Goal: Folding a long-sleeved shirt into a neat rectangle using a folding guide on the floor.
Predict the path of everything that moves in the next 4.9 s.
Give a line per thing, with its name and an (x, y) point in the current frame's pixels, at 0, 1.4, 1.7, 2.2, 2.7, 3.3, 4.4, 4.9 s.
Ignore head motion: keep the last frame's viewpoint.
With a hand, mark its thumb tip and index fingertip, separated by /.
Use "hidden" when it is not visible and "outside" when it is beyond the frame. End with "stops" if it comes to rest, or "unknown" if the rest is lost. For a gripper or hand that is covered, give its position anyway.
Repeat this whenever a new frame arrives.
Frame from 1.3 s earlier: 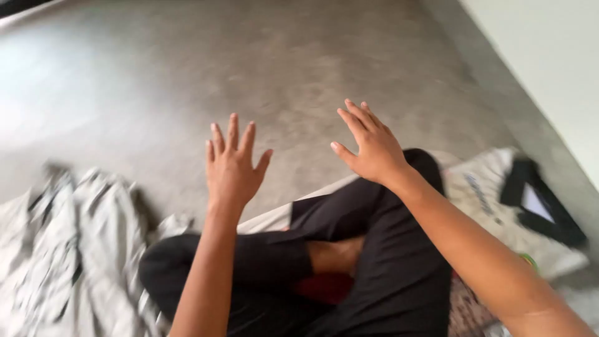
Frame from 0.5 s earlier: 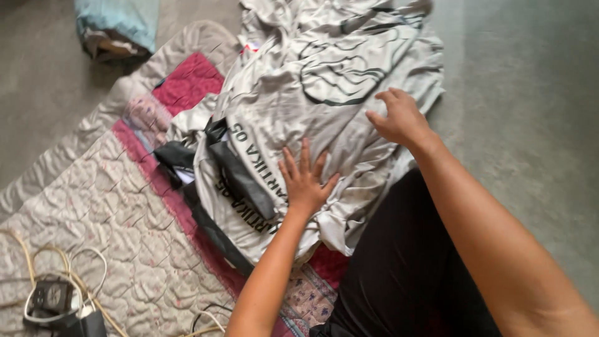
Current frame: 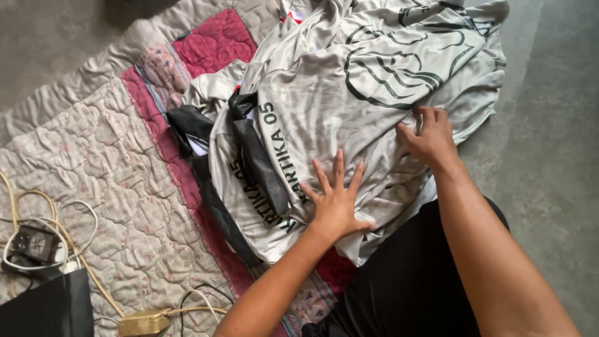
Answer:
light gray long-sleeved shirt with black collar: (360, 112) (309, 140) (299, 146) (308, 126) (327, 132) (315, 144) (332, 130) (333, 141)
left hand: (373, 229)/(363, 165) (333, 194)/(341, 157) (329, 187)/(338, 157) (331, 184)/(340, 161) (338, 192)/(341, 172) (343, 233)/(338, 180) (354, 191)/(353, 190) (339, 213)/(338, 165)
right hand: (400, 124)/(419, 110) (399, 131)/(413, 120) (421, 115)/(472, 142) (393, 116)/(432, 133) (412, 141)/(436, 144) (410, 137)/(462, 130) (413, 122)/(421, 131) (434, 115)/(429, 127)

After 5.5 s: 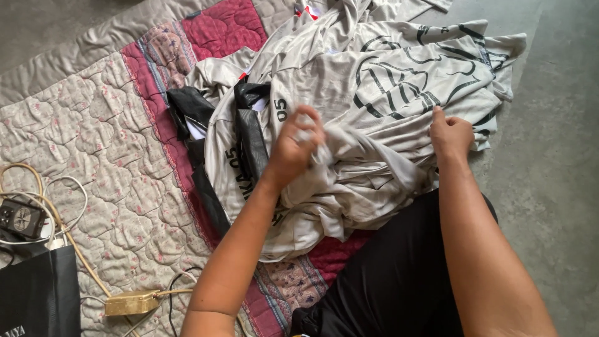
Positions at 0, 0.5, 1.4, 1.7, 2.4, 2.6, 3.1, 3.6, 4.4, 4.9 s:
light gray long-sleeved shirt with black collar: (367, 109) (365, 113) (366, 97) (367, 98) (364, 97) (366, 109) (365, 115) (358, 108) (369, 106) (485, 125)
left hand: (323, 141)/(320, 131) (334, 167)/(318, 139) (326, 151)/(313, 146) (324, 151)/(311, 146) (306, 173)/(306, 164) (318, 191)/(315, 181) (309, 209)/(315, 191) (305, 203)/(310, 178) (318, 190)/(320, 173) (418, 174)/(426, 161)
right hand: (437, 111)/(434, 125) (433, 121)/(430, 127) (459, 127)/(452, 107) (457, 114)/(464, 112) (466, 128)/(465, 113) (470, 110)/(464, 110) (509, 111)/(513, 108) (500, 125)/(514, 117) (557, 101)/(536, 84) outside

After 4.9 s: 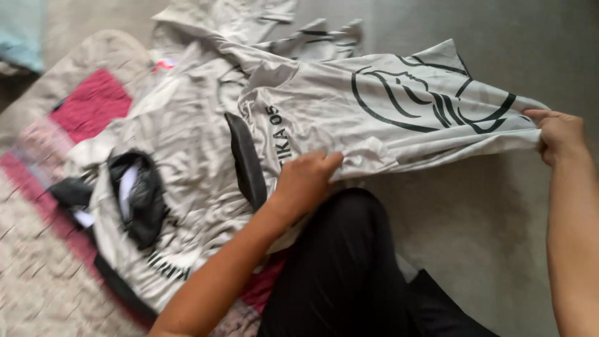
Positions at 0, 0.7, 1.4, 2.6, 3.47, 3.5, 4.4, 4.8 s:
light gray long-sleeved shirt with black collar: (374, 112) (553, 232) (548, 252) (558, 246) (578, 250) (578, 249) (586, 213) (574, 212)
left hand: (329, 177)/(330, 164) (481, 223)/(489, 223) (508, 242)/(484, 219) outside (537, 225)/(543, 188) (536, 225)/(540, 187) (542, 188)/(552, 153) (528, 188)/(538, 161)
right hand: (539, 127)/(528, 112) outside outside outside (597, 307)/outside (595, 307)/outside outside outside

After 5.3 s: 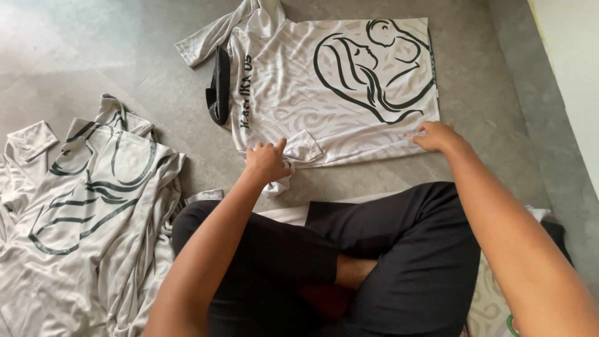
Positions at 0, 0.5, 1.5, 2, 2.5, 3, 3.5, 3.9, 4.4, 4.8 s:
light gray long-sleeved shirt with black collar: (328, 94) (328, 102) (327, 102) (313, 106) (294, 92) (291, 94) (292, 92) stops
left hand: (291, 171)/(282, 142) (265, 181)/(269, 170) (260, 166)/(243, 172) (212, 127)/(207, 130) (218, 116)/(215, 118) (212, 112)/(215, 113) (220, 119)/(221, 116) (225, 121)/(226, 120) (230, 113)/(228, 110) (225, 117)/(222, 110)
right hand: (413, 138)/(420, 133) (425, 160)/(430, 158) (425, 149)/(434, 143) (264, 135)/(270, 133) (216, 102)/(217, 106) (227, 108)/(218, 106) (221, 104)/(224, 106) (221, 84)/(230, 85) (232, 79)/(231, 77) (210, 79)/(209, 77)

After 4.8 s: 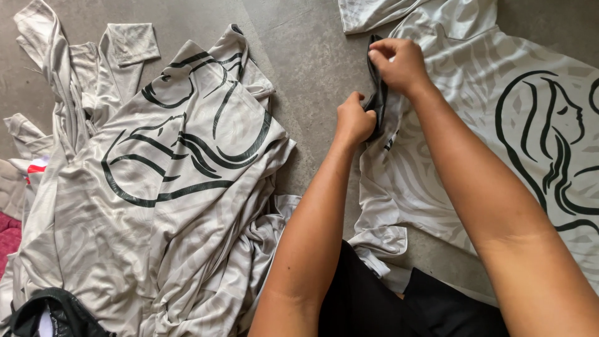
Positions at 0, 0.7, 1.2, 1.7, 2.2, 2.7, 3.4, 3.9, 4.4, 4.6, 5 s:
light gray long-sleeved shirt with black collar: (491, 133) (494, 133) (492, 136) (495, 137) (493, 140) (493, 149) (477, 157) (483, 144) (483, 158) (491, 162) (484, 140)
left hand: (365, 115)/(361, 98) (371, 98)/(360, 92) (350, 117)/(350, 109) (358, 118)/(347, 137) (346, 128)/(338, 132) (363, 121)/(339, 110) (372, 240)/(355, 226) (346, 234)/(344, 217) (370, 235)/(375, 206) (380, 239)/(371, 197) (341, 212)/(340, 184)
right hand: (375, 55)/(372, 50) (395, 52)/(384, 48) (368, 86)/(372, 62) (369, 86)/(375, 60) (366, 89)/(374, 62) (416, 147)/(419, 120) (523, 243)/(536, 232) (524, 244)/(544, 242) (525, 254)/(545, 250) (550, 262)/(561, 266) (561, 259)/(557, 252)

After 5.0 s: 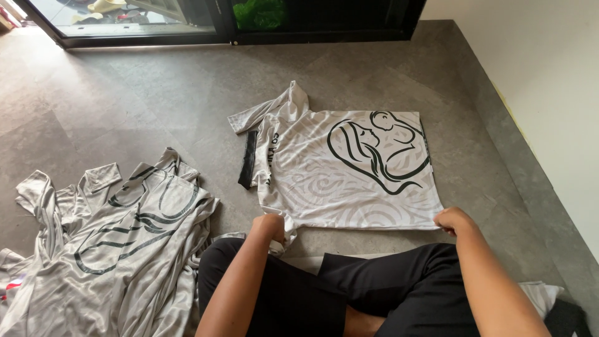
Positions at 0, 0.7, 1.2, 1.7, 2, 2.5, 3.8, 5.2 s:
left hand: (281, 248)/(278, 232) (284, 229)/(282, 216) (274, 241)/(276, 221) (288, 227)/(281, 212) (274, 224)/(279, 217) (279, 234)/(285, 220) (270, 227)/(275, 218) (276, 177)/(271, 150)
right hand: (440, 225)/(438, 224) (427, 228)/(434, 224) (437, 217)/(441, 215) (429, 216)/(428, 215) (432, 223)/(435, 226) (432, 224)/(438, 229) (433, 222)/(438, 229) (437, 196)/(442, 193)

